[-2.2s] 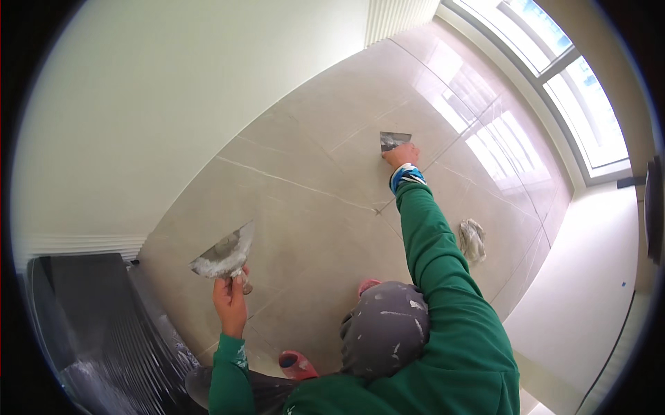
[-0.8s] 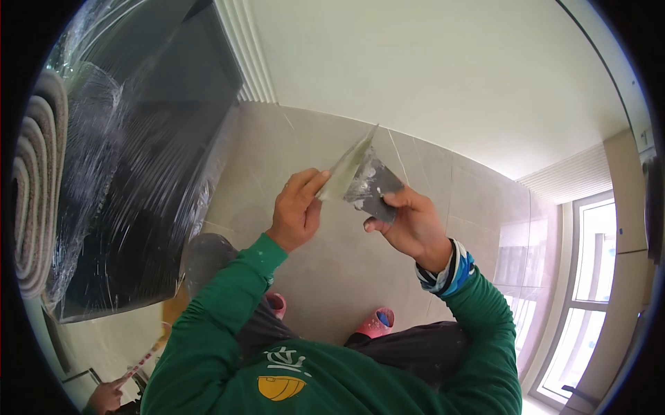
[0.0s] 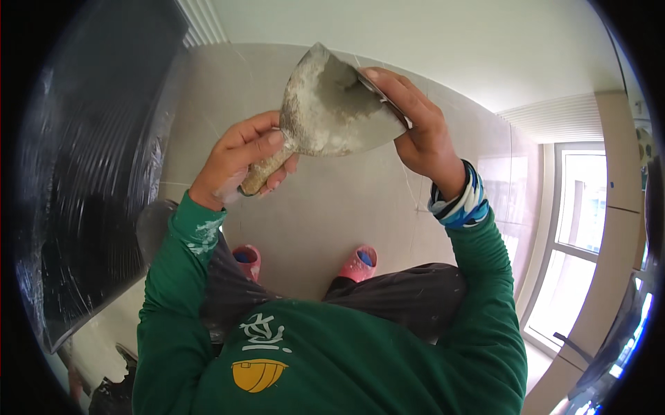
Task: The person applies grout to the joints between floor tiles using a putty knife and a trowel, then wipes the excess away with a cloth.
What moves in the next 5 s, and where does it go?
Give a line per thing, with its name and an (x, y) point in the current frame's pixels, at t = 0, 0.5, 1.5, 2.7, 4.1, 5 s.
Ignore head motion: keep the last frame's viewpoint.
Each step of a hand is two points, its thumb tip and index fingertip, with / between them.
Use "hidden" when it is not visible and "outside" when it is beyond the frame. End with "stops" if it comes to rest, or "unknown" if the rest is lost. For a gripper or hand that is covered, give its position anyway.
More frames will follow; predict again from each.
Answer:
wide grout-covered putty knife with handle: (322, 112) (315, 106) (224, 114) (311, 72) hidden (336, 77)
dark rectangular scraper blade: (380, 95) (349, 115) (290, 90) (427, 175) (401, 170) (450, 172)
left hand: (276, 133)/(299, 129) (289, 128)/(295, 107) (203, 130)/(215, 134) (294, 87)/(297, 84) unknown
right hand: (392, 105)/(373, 70) (367, 108)/(342, 103) (329, 96)/(289, 87) (437, 184)/(430, 173) (412, 176)/(405, 165) (449, 182)/(450, 172)

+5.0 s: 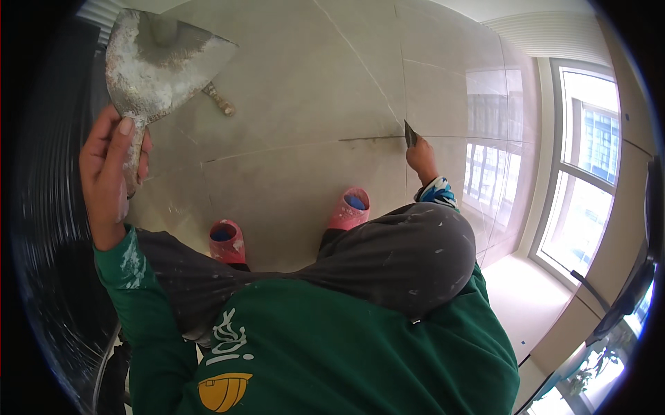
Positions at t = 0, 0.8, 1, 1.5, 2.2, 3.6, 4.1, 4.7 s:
wide grout-covered putty knife with handle: (156, 71) (135, 114) (122, 117) (144, 324) hidden (202, 367) (201, 351) (184, 359)
dark rectangular scraper blade: (409, 134) (406, 138) (341, 121) (257, 209) hidden (259, 281) (252, 281) (221, 293)
left hand: (126, 123)/(138, 106) (109, 178)/(121, 154) (105, 171)/(116, 151) (142, 349)/(142, 333) unknown
right hand: (410, 148)/(409, 134) (402, 151)/(404, 143) (335, 141)/(340, 132) (261, 232)/(245, 203) unknown

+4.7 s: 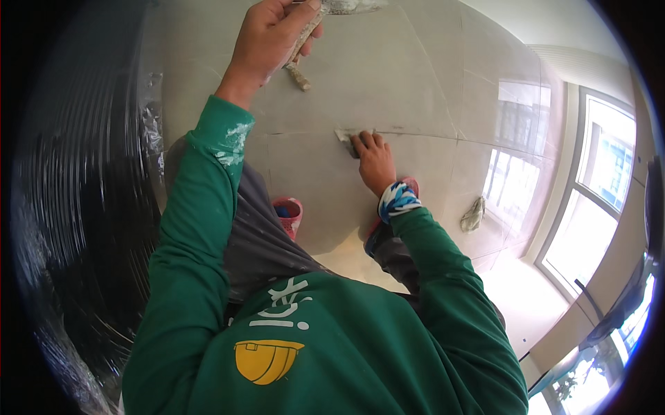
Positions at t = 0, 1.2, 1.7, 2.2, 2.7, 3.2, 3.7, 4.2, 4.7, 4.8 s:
wide grout-covered putty knife with handle: (345, 5) outside (501, 12) outside (505, 13) (521, 14) (509, 10) (514, 15) (519, 27) (513, 35)
dark rectangular scraper blade: (349, 141) (304, 129) (488, 134) (366, 116) (498, 134) (453, 132) (505, 133) (504, 132) (438, 119) (478, 117)
left hand: (317, 2)/(322, 16) outside (491, 18)/(484, 25) (471, 3)/(464, 12) (495, 22)/(488, 27) (511, 27)/(501, 35) (500, 15)/(492, 22) (506, 18)/(499, 26) (507, 32)/(502, 37) (498, 41)/(492, 47)
right hand: (364, 153)/(355, 137) (317, 141)/(313, 125) (485, 147)/(486, 134) (378, 138)/(376, 126) (501, 145)/(499, 137) (464, 152)/(461, 138) (504, 142)/(503, 133) (503, 142)/(503, 136) (440, 133)/(438, 123) (475, 129)/(472, 120)

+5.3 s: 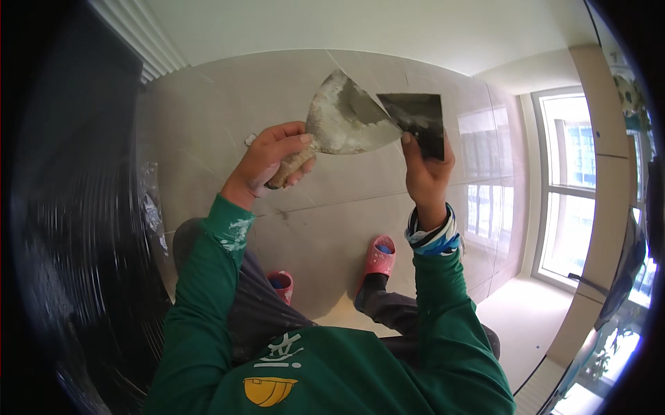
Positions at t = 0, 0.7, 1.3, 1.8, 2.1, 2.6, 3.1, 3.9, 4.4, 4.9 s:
wide grout-covered putty knife with handle: (340, 120) (348, 117) (375, 25) (409, 26) (417, 25) (413, 21) (413, 22) (350, 60) (356, 17) (368, 15)
dark rectangular scraper blade: (417, 121) (410, 125) (351, 156) (313, 161) (325, 154) (323, 151) (335, 156) (394, 75) (356, 151) (337, 154)
left hand: (307, 136)/(317, 140) (317, 133)/(317, 142) (349, 39)/(349, 48) (382, 31)/(382, 43) (386, 29)/(388, 39) (387, 24)/(387, 35) (384, 27)/(386, 36) (326, 83)/(326, 91) (332, 32)/(330, 37) (345, 21)/(346, 27)
right hand: (407, 136)/(411, 113) (437, 140)/(412, 122) (371, 169)/(358, 156) (326, 178)/(324, 165) (337, 167)/(333, 151) (335, 164)/(333, 148) (344, 172)/(342, 153) (422, 98)/(398, 69) (375, 165)/(363, 151) (348, 171)/(344, 153)

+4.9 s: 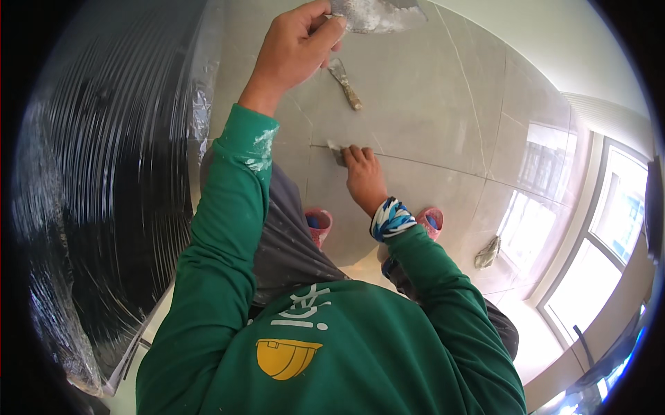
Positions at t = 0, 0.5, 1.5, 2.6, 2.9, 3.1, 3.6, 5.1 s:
wide grout-covered putty knife with handle: (369, 13) (379, 14) (334, 13) (258, 50) (302, 79) (322, 109) (309, 121) (306, 150)
dark rectangular scraper blade: (338, 153) (331, 161) (295, 160) (408, 56) (372, 31) (359, 85) (387, 129) (373, 124)
left hand: (346, 20)/(348, 26) (356, 18)/(357, 26) (313, 22)/(316, 24) (236, 77)/(246, 79) (266, 108)/(282, 107) (286, 140)/(301, 141) (297, 165)/(293, 148) (289, 190)/(290, 168)
right hand: (349, 170)/(345, 152) (343, 173)/(337, 155) (312, 177)/(309, 164) (406, 74)/(403, 51) (396, 61)/(381, 22) (396, 105)/(359, 80) (408, 136)/(379, 129) (397, 128)/(363, 131)

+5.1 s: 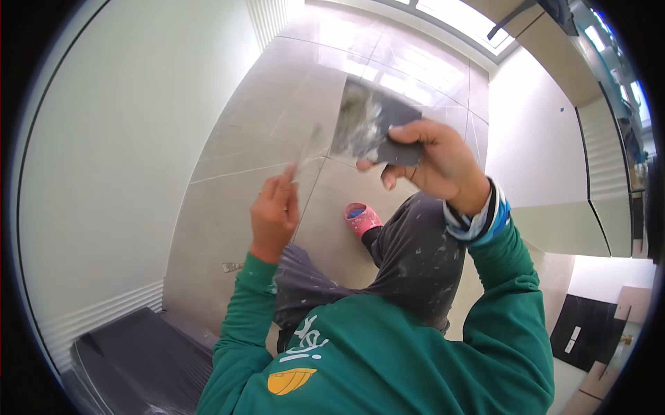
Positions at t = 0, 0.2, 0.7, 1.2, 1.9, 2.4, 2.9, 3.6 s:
wide grout-covered putty knife with handle: (308, 150) (246, 200) (192, 258) (181, 251) (184, 245) (183, 240) (186, 237) (197, 225)
dark rectangular scraper blade: (375, 124) (387, 100) (409, 144) (400, 126) (399, 131) (395, 122) (388, 131) (366, 125)
left hand: (291, 190)/(291, 168) (247, 227)/(242, 211) (204, 283)/(193, 272) (190, 274)/(179, 263) (193, 267)/(183, 257) (193, 263)/(183, 254) (195, 259)/(185, 249) (204, 251)/(194, 241)
right hand: (399, 129)/(365, 131) (405, 113)/(386, 106) (413, 148)/(408, 144) (416, 133)/(405, 124) (417, 138)/(405, 126) (413, 132)/(402, 121) (403, 138)/(393, 128) (380, 137)/(370, 125)

